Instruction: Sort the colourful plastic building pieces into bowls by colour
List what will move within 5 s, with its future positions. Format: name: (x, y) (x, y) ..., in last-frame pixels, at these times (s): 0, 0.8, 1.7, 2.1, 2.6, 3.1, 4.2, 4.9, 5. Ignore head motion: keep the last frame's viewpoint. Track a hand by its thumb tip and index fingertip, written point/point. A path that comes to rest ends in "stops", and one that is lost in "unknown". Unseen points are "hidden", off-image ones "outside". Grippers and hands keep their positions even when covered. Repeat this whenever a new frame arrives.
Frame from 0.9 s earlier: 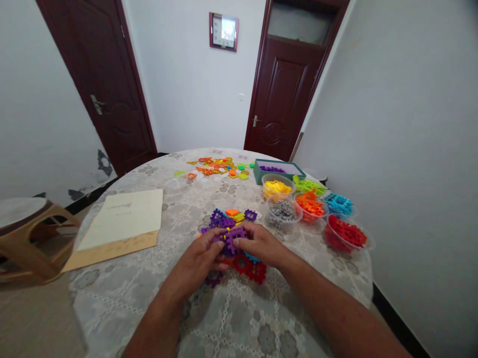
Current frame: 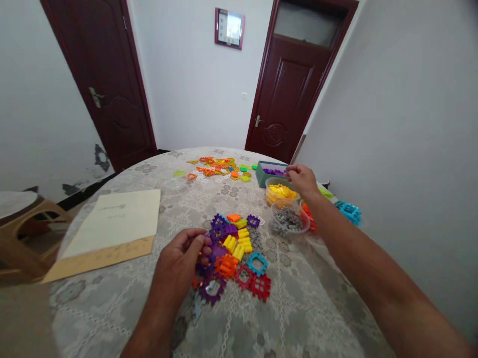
purple square frame piece: (253, 221) (252, 228) (219, 297) (219, 298) (215, 311) (214, 255) (229, 251) (277, 169) hidden
purple toothed ring piece: (212, 288) (212, 288) (217, 304) (217, 306) (215, 313) (216, 255) (229, 253) (276, 169) hidden
purple toothed square piece: hidden (205, 268) (208, 259) (193, 248) (197, 247) (208, 254) (226, 250) (274, 168) hidden
left hand: (207, 235)/(206, 233) (198, 239)/(200, 234) (206, 266)/(210, 254) (196, 245)/(198, 249) (203, 251)/(205, 233) (216, 255)/(217, 240) (220, 251)/(222, 239) (203, 239)/(204, 238) (203, 240)/(203, 238)

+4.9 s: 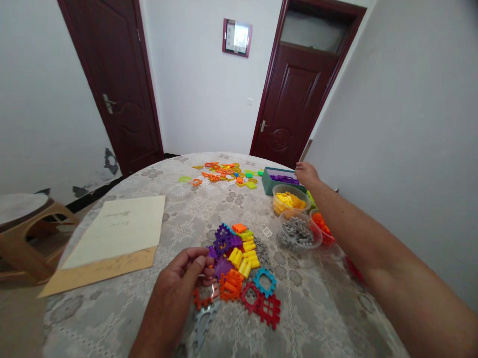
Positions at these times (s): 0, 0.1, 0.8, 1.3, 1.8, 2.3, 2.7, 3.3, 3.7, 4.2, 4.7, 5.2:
blue square frame piece: (264, 282) (264, 282) (267, 280) (268, 281) (262, 259) (261, 248) (257, 255) (237, 261) (197, 248) (200, 247) (220, 250) (227, 260)
blue toothed piece: hidden hidden hidden hidden hidden hidden hidden hidden (232, 238) (239, 244) (251, 246) (233, 265)
left hand: (208, 255)/(208, 252) (208, 255)/(208, 252) (207, 257)/(208, 251) (221, 268)/(222, 257) (228, 289)/(238, 275) (223, 279)/(236, 270) (217, 279)/(232, 264) (232, 276)/(231, 254) (201, 254)/(201, 256) (202, 251)/(204, 254) (222, 260)/(224, 261) (234, 275)/(231, 267)

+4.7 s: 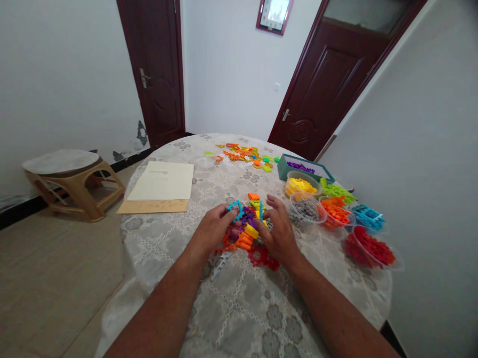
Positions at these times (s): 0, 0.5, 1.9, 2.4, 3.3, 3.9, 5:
blue square frame piece: (235, 210) (238, 217) (369, 211) hidden hidden hidden hidden
blue toothed piece: (261, 210) (246, 220) (372, 211) hidden hidden hidden hidden
yellow ridged piece: (263, 232) (263, 232) (263, 232) (263, 232) (266, 240) (265, 229) (311, 182)
yellow ridged piece: (253, 224) (253, 224) (253, 224) (253, 224) (253, 224) (256, 231) (305, 184)
left hand: (240, 210)/(240, 214) (247, 223)/(244, 221) (243, 212)/(235, 209) (235, 208)/(231, 207) (235, 219)/(237, 213) (251, 231)/(254, 230) (250, 228)/(251, 230)
right hand: (258, 221)/(260, 221) (249, 231)/(250, 215) (380, 209)/(378, 202) (353, 220)/(345, 214) (268, 245)/(264, 236) (265, 232)/(261, 224) (314, 185)/(310, 174)

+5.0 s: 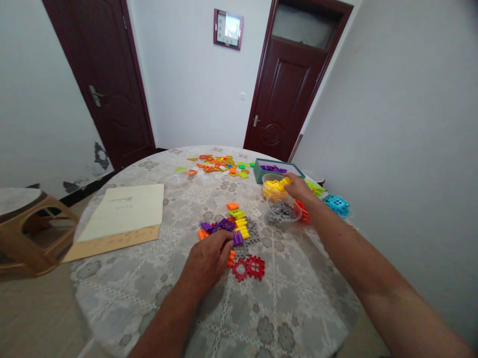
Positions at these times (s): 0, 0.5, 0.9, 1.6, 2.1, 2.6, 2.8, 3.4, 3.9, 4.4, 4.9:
bunch of yellow ridged pieces: (242, 228) (242, 228) (243, 230) (227, 240) (221, 235) (228, 237) (229, 239) (270, 188) (270, 185) hidden hidden
yellow ridged piece: hidden hidden hidden (240, 222) (243, 224) (230, 235) (232, 237) (272, 188) (272, 184) hidden hidden
left hand: (230, 242)/(233, 244) (217, 234)/(220, 234) (217, 236)/(221, 236) (224, 240)/(227, 231) (218, 236)/(220, 226) (225, 241)/(230, 228) (229, 244)/(232, 229) (215, 227)/(216, 224) (209, 226)/(211, 224) (206, 227)/(210, 224) (215, 230)/(215, 225)
right hand: (287, 186)/(282, 175) (265, 216)/(256, 211) (246, 241)/(239, 231) (236, 233)/(230, 231) (245, 228)/(244, 223) (233, 247)/(229, 236) (232, 249)/(230, 234) (272, 195)/(269, 185) (275, 182)/(272, 178) (230, 211)/(232, 202) (235, 216)/(232, 209)

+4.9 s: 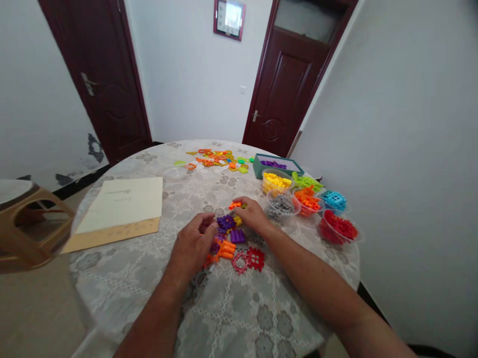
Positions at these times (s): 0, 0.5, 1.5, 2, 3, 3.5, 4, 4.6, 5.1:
red window-grid square piece: (255, 259) (255, 259) (255, 259) (255, 259) (255, 259) (255, 259) (255, 261) (246, 251) (256, 241)
red square ring piece: (240, 262) (240, 262) (240, 262) (240, 262) (240, 262) (240, 262) (240, 262) (244, 247) (247, 238)
lime green window-grid piece: (239, 209) (233, 231) (223, 225) (224, 231) (302, 178) (299, 180) hidden hidden hidden
small orange ridged piece: (236, 205) (228, 210) (314, 192) hidden hidden hidden hidden hidden hidden
left hand: (217, 223)/(217, 218) (230, 235)/(231, 222) (215, 220)/(214, 218) (220, 222)/(221, 225) (212, 216)/(209, 218) (191, 244)/(186, 220) (198, 308)/(192, 247) (229, 268)/(216, 229) (244, 244)/(233, 219)
right hand: (236, 210)/(232, 203) (240, 205)/(229, 204) (320, 194)/(315, 190) (286, 211)/(279, 204) (310, 176)/(306, 175) (309, 173)/(306, 172) (253, 283)/(246, 246) (243, 257)/(236, 236) (256, 242)/(249, 226)

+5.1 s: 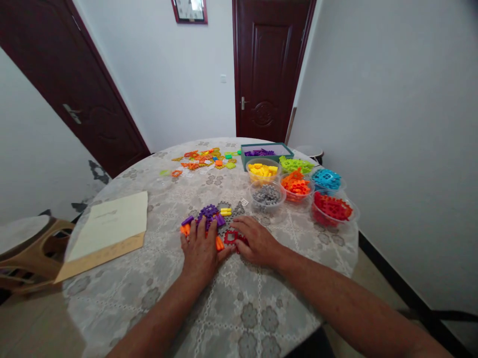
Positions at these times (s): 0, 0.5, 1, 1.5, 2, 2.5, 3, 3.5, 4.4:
red window-grid square piece: (240, 240) (246, 242) (247, 243) (233, 248) (196, 232) (216, 243) (240, 241) (331, 199) hidden
red square ring piece: (231, 238) (232, 235) (232, 235) (232, 235) (236, 234) (219, 246) (239, 243) (331, 202) hidden
left hand: (230, 244)/(217, 221) (232, 243)/(223, 221) (222, 241)/(225, 227) (227, 255)/(229, 255) (195, 233)/(196, 223) (223, 248)/(228, 235) (223, 253)/(226, 229) unknown
right hand: (239, 241)/(229, 227) (248, 241)/(249, 237) (248, 243)/(250, 238) (234, 250)/(235, 248) (238, 243)/(237, 243) (222, 263)/(217, 251) (249, 241)/(245, 232) (340, 190)/(335, 186) (216, 255)/(208, 239)

